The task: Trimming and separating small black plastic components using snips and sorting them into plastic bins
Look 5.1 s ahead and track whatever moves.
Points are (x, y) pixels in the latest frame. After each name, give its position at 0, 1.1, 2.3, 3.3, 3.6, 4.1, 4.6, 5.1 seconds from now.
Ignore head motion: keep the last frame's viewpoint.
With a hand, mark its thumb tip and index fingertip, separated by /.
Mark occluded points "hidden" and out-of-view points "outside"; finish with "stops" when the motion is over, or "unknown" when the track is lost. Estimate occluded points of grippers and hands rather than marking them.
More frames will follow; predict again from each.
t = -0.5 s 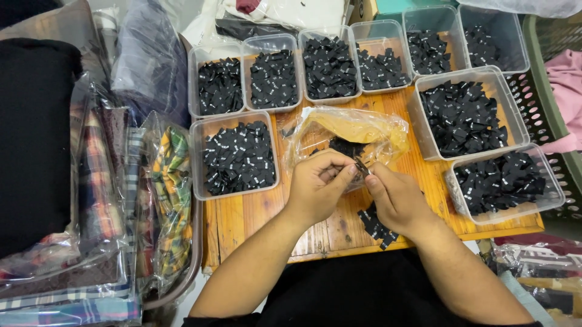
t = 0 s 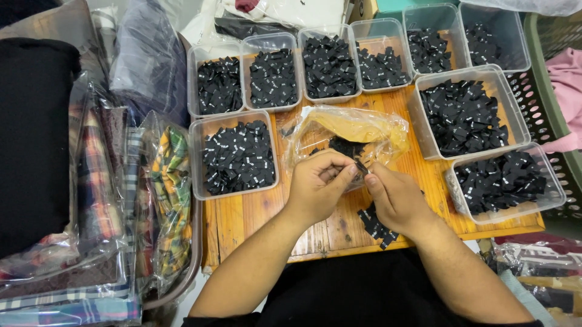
pink-handled snips: (366, 171) (364, 172) (366, 167) (383, 161) (446, 111) (530, 41) (485, 96) (408, 191)
small black tag: (358, 167) (357, 168) (357, 162) (356, 166) (414, 116) hidden hidden hidden
left hand: (355, 165)/(357, 164) (354, 166)/(356, 166) (352, 162)/(356, 159) (354, 173)/(360, 149) (345, 163)/(347, 144) (349, 166)/(337, 167) (353, 166)/(352, 147) (352, 163)/(351, 141)
right hand: (372, 176)/(373, 192) (371, 174)/(373, 194) (375, 170)/(377, 192) (359, 160)/(360, 155) (418, 108)/(429, 106) (508, 52)/(510, 51) (464, 107)/(461, 104) (414, 196)/(414, 185)

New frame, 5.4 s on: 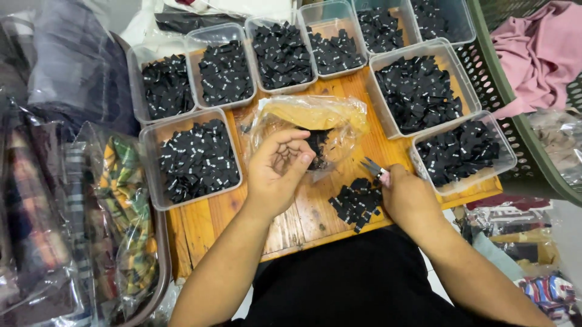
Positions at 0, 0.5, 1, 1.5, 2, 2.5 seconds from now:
pink-handled snips: (379, 173) (380, 171) (374, 172) (373, 172) (353, 153) (350, 153)
small black tag: hidden (348, 165) (334, 161) (321, 154) stops
left hand: (309, 153)/(306, 132) (337, 167)/(338, 151) (327, 167)/(330, 152) (318, 157)/(322, 145) (318, 157)/(323, 153) (317, 153)/(320, 143)
right hand: (384, 182)/(391, 178) (360, 166)/(364, 162) (357, 174)/(360, 167) (364, 177)/(359, 167) (329, 158)/(328, 152) (325, 152)/(325, 150)

